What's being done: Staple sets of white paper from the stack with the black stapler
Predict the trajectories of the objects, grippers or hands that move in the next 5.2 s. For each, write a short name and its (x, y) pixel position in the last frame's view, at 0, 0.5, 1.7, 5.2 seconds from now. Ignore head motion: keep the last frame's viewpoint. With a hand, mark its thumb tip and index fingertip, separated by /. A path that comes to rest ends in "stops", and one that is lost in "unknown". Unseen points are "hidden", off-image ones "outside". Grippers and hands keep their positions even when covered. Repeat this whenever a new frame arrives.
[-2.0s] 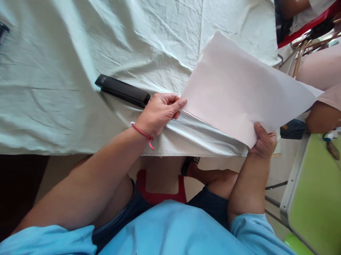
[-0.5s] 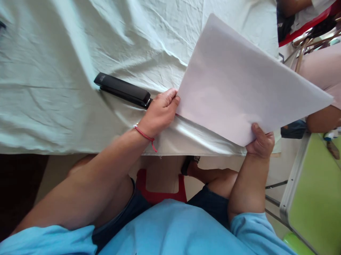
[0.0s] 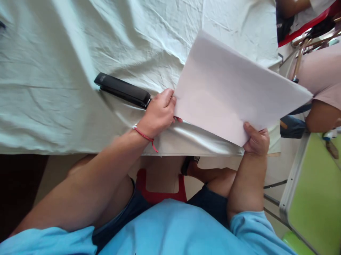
stack of white paper: (234, 91) (214, 97) (211, 97) (209, 89)
left hand: (176, 100)/(176, 105) (162, 115)/(163, 112) (124, 89)/(130, 96) unknown
right hand: (244, 122)/(252, 117) (235, 119)/(242, 116) (230, 117)/(238, 114) (227, 102)/(228, 104)

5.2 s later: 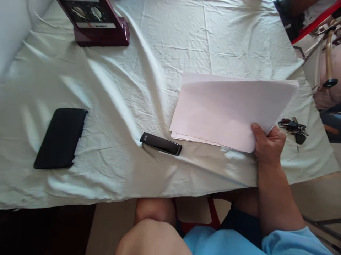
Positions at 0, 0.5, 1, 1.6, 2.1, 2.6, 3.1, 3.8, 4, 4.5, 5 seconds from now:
stack of white paper: (228, 112) (230, 112) (239, 95) (239, 95) (233, 97) (232, 95) (235, 93) (244, 74) (240, 96) (243, 124) (246, 104)
right hand: (251, 124)/(252, 123) (253, 124)/(256, 120) (267, 120)/(269, 119) (266, 119)/(269, 119) (262, 119)/(266, 120) (263, 119)/(265, 118) (264, 119)/(268, 121) (269, 124)/(272, 125) (268, 128)/(274, 123) (250, 128)/(262, 126) (254, 125)/(263, 120)

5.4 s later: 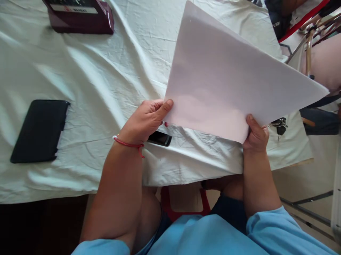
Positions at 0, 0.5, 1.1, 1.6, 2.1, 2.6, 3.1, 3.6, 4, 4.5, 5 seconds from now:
stack of white paper: (234, 79) (226, 95) (232, 85) (234, 97) (221, 110) (221, 107) (221, 108) (233, 92) (224, 94) (226, 91) (231, 84)
black stapler: (156, 137) (156, 137) (156, 137) (156, 130) (154, 121) (157, 121) (159, 125) (161, 136) stops
left hand: (189, 96)/(171, 118) (179, 116)/(168, 126) (183, 120)/(178, 119) (158, 136)/(164, 129) (158, 127)/(165, 121) (169, 120)/(171, 121) (171, 122)/(171, 125) unknown
right hand: (248, 114)/(254, 109) (243, 114)/(249, 112) (248, 114)/(254, 112) (247, 116)/(255, 113) (239, 119)/(248, 116) (238, 117)/(246, 115) (240, 116)/(245, 116) (251, 113)/(256, 113) (249, 114)/(252, 113) (253, 113)/(255, 112) (256, 112)/(258, 113)

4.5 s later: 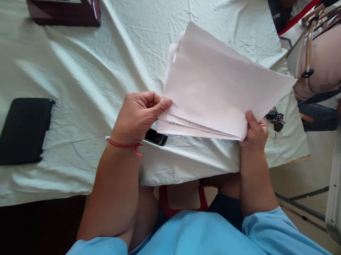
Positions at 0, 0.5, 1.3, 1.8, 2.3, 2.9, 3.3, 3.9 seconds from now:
stack of white paper: (220, 86) (225, 79) (222, 81) (221, 81) (226, 74) (234, 67) (225, 82) (228, 91)
left hand: (180, 104)/(163, 113) (182, 106)/(166, 112) (174, 91)/(159, 108) (170, 88)/(159, 106) unknown
right hand: (249, 110)/(251, 109) (253, 109)/(255, 109) (250, 109)/(252, 109) (249, 110)/(250, 109) (250, 110)/(251, 108) (258, 117)/(264, 115) (246, 119)/(261, 114) unknown

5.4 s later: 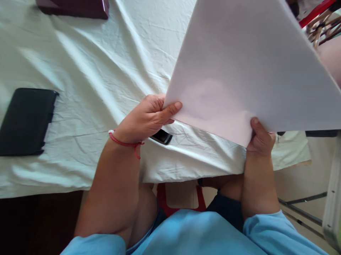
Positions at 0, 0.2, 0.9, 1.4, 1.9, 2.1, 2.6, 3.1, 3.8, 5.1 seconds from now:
stack of white paper: (245, 74) (235, 90) (232, 98) (229, 103) (228, 103) (227, 104) (225, 106) (238, 86) (232, 89) (235, 82)
black stapler: (158, 135) (158, 135) (155, 133) (153, 116) (157, 118) (157, 117) (161, 126) (165, 133) stops
left hand: (193, 102)/(178, 116) (181, 114)/(171, 118) (163, 139)/(168, 127) (157, 121)/(161, 117) (170, 118)/(170, 119) (170, 120)/(170, 120) (172, 128)/(170, 130) unknown
right hand: (250, 117)/(258, 113) (244, 118)/(252, 113) (244, 119)/(252, 115) (240, 121)/(247, 118) (239, 122)/(245, 117) (238, 121)/(245, 117) (241, 117)/(246, 116) (255, 115)/(260, 113) stops

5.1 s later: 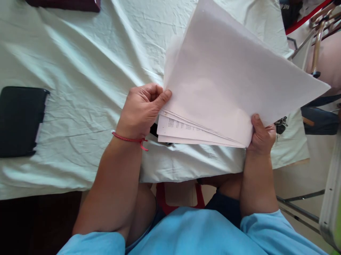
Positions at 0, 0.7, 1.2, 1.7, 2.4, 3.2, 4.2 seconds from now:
stack of white paper: (233, 79) (246, 64) (237, 83) (240, 89) (239, 99) (228, 110) (236, 102)
black stapler: (155, 131) (155, 131) (155, 131) (155, 131) (155, 131) (160, 123) (161, 136)
left hand: (182, 89)/(166, 102) (177, 89)/(168, 91) (174, 93)/(168, 99) (179, 94)/(174, 105) (178, 119)/(177, 107) (169, 127)/(169, 125) (176, 126)/(157, 132)
right hand: (254, 113)/(258, 110) (262, 120)/(275, 118) (251, 122)/(267, 116) unknown

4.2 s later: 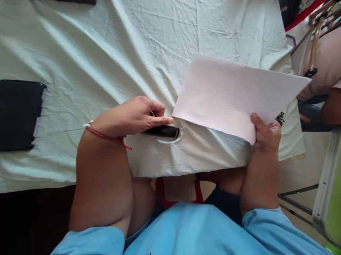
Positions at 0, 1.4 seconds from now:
stack of white paper: (234, 98) (232, 82)
left hand: (175, 121)/(155, 126) (176, 103)/(169, 110)

